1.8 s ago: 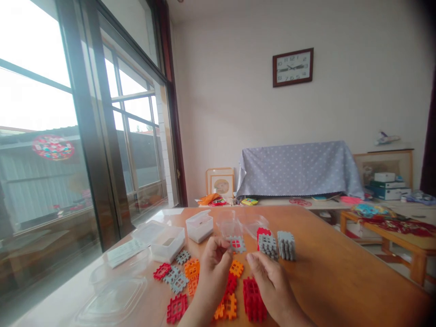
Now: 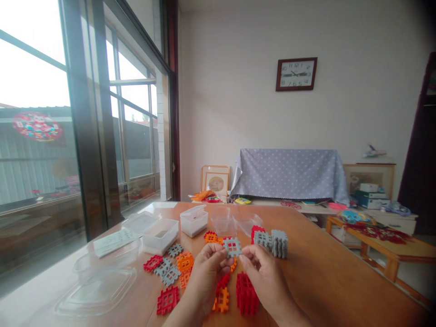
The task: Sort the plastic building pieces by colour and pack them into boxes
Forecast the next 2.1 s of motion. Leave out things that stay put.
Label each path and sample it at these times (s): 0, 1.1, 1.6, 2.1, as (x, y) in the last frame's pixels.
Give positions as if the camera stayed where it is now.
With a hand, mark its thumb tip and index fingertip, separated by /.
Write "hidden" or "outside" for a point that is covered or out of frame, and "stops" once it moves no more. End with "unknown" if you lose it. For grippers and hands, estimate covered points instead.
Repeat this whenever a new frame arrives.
grey plastic lattice piece: (232, 247) (262, 237) stops
left hand: (228, 251)/(221, 252) (222, 247)/(218, 251) (220, 228)/(228, 232) (249, 215)/(260, 233)
right hand: (243, 257)/(242, 257) (272, 239)/(272, 239) (292, 233)/(274, 233) (286, 232)/(267, 230)

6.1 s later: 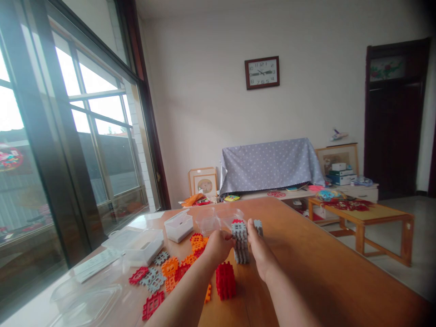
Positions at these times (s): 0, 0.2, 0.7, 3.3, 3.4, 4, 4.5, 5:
grey plastic lattice piece: (161, 259) (161, 259) (161, 259) (166, 258) (167, 259) (168, 259) (180, 240) (199, 245)
left hand: (234, 243)/(229, 248) (236, 243)/(228, 246) (235, 243)/(230, 248) (160, 259)/(164, 253) (161, 262)/(165, 253) (164, 265)/(165, 253) (178, 248)/(175, 250) (197, 255)/(194, 257)
right hand: (250, 223)/(239, 224) (250, 222)/(238, 225) (250, 221)/(235, 226) (224, 250)/(223, 250) (224, 250)/(223, 250) (226, 249)/(225, 249) (215, 255)/(214, 251) (212, 257)/(212, 255)

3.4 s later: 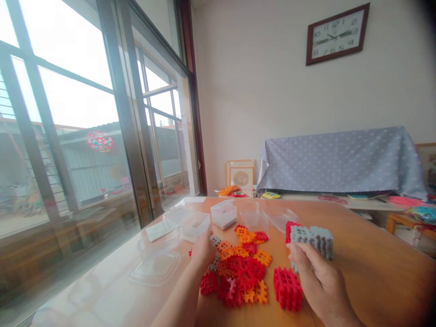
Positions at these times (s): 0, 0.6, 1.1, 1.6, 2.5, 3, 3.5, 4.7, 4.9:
grey plastic lattice piece: (215, 241) (216, 240) (234, 227) (259, 238) (303, 228) (302, 228) (298, 232) stops
left hand: (210, 242)/(213, 234) (213, 245)/(213, 234) (232, 234)/(229, 236) (258, 249)/(253, 250) (250, 242)/(248, 245) (241, 237)/(240, 240) (231, 233)/(227, 236) unknown
right hand: (294, 254)/(289, 253) (294, 253)/(290, 251) (280, 255)/(277, 250) (275, 256)/(273, 253) (323, 232)/(320, 233) (318, 234)/(316, 235) (314, 235)/(313, 232) (303, 241)/(306, 246) (299, 245)/(301, 248)

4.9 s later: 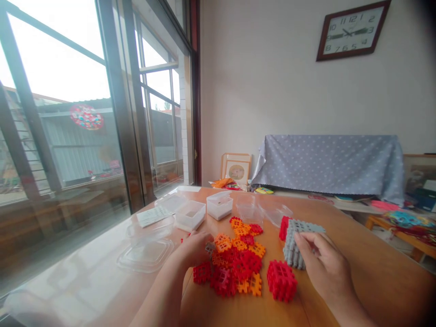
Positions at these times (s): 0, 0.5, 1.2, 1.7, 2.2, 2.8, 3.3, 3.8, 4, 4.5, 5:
grey plastic lattice piece: (209, 248) (210, 244) (258, 245) (259, 250) (255, 250) (256, 256) (257, 250) (255, 244) (258, 243) (302, 222) (300, 223)
left hand: (205, 255)/(213, 243) (203, 243)/(209, 241) (254, 248)/(250, 243) (260, 254)/(254, 248) (252, 254)/(248, 239) (256, 255)/(247, 237) (255, 247)/(248, 242) (252, 241)/(245, 237) (253, 241)/(247, 238) (238, 228)/(235, 227) (226, 222)/(223, 223)
right hand: (299, 240)/(299, 243) (300, 239)/(298, 243) (276, 252)/(275, 260) (271, 252)/(268, 250) (272, 254)/(267, 248) (269, 257)/(264, 247) (271, 253)/(270, 255) (266, 258)/(267, 255) (268, 256)/(268, 253) (310, 230)/(313, 230) (310, 230)/(312, 230)

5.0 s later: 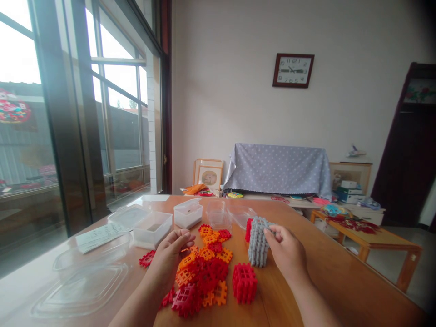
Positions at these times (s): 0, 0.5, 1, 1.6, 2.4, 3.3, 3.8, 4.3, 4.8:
grey plastic lattice piece: hidden hidden hidden (176, 259) (176, 244) (222, 254) (218, 244) (221, 246) (223, 246)
left hand: (192, 233)/(189, 235) (173, 242)/(171, 241) (170, 263)/(163, 260) (173, 266)/(178, 252) (179, 242)/(180, 237) (215, 258)/(213, 249) (216, 255)/(210, 252) (220, 257)/(214, 257) (224, 259)/(218, 257)
right hand: (268, 230)/(271, 231) (267, 235)/(267, 234) (255, 244)/(253, 247) (254, 244)/(252, 248) (251, 245)/(250, 249) (235, 257)/(233, 262) (233, 261)/(232, 259) (233, 259)/(233, 254) (236, 258)/(235, 252)

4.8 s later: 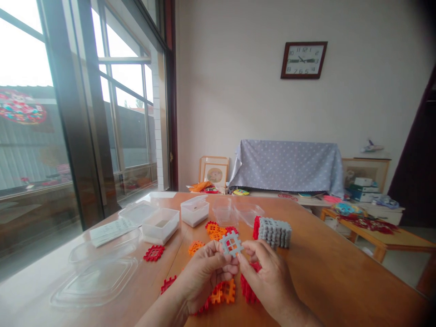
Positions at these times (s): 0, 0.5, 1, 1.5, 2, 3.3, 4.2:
grey plastic lattice piece: (231, 244) (270, 220) (270, 220) (268, 225) stops
pile of red and orange lattice pieces: (218, 285) (218, 285) (218, 285) (218, 285) (218, 285) (213, 251) (220, 250)
left hand: (232, 257)/(226, 254) (223, 245)/(220, 247) (221, 246)/(219, 250) (220, 245)/(216, 248) (217, 246)/(214, 245) (213, 260)/(217, 249) (217, 266)/(215, 256)
right hand: (245, 256)/(243, 250) (280, 228)/(282, 226) (279, 227)/(280, 226) (281, 230)/(280, 229) (267, 239)/(266, 247) (265, 240)/(263, 250) (268, 238)/(267, 249)

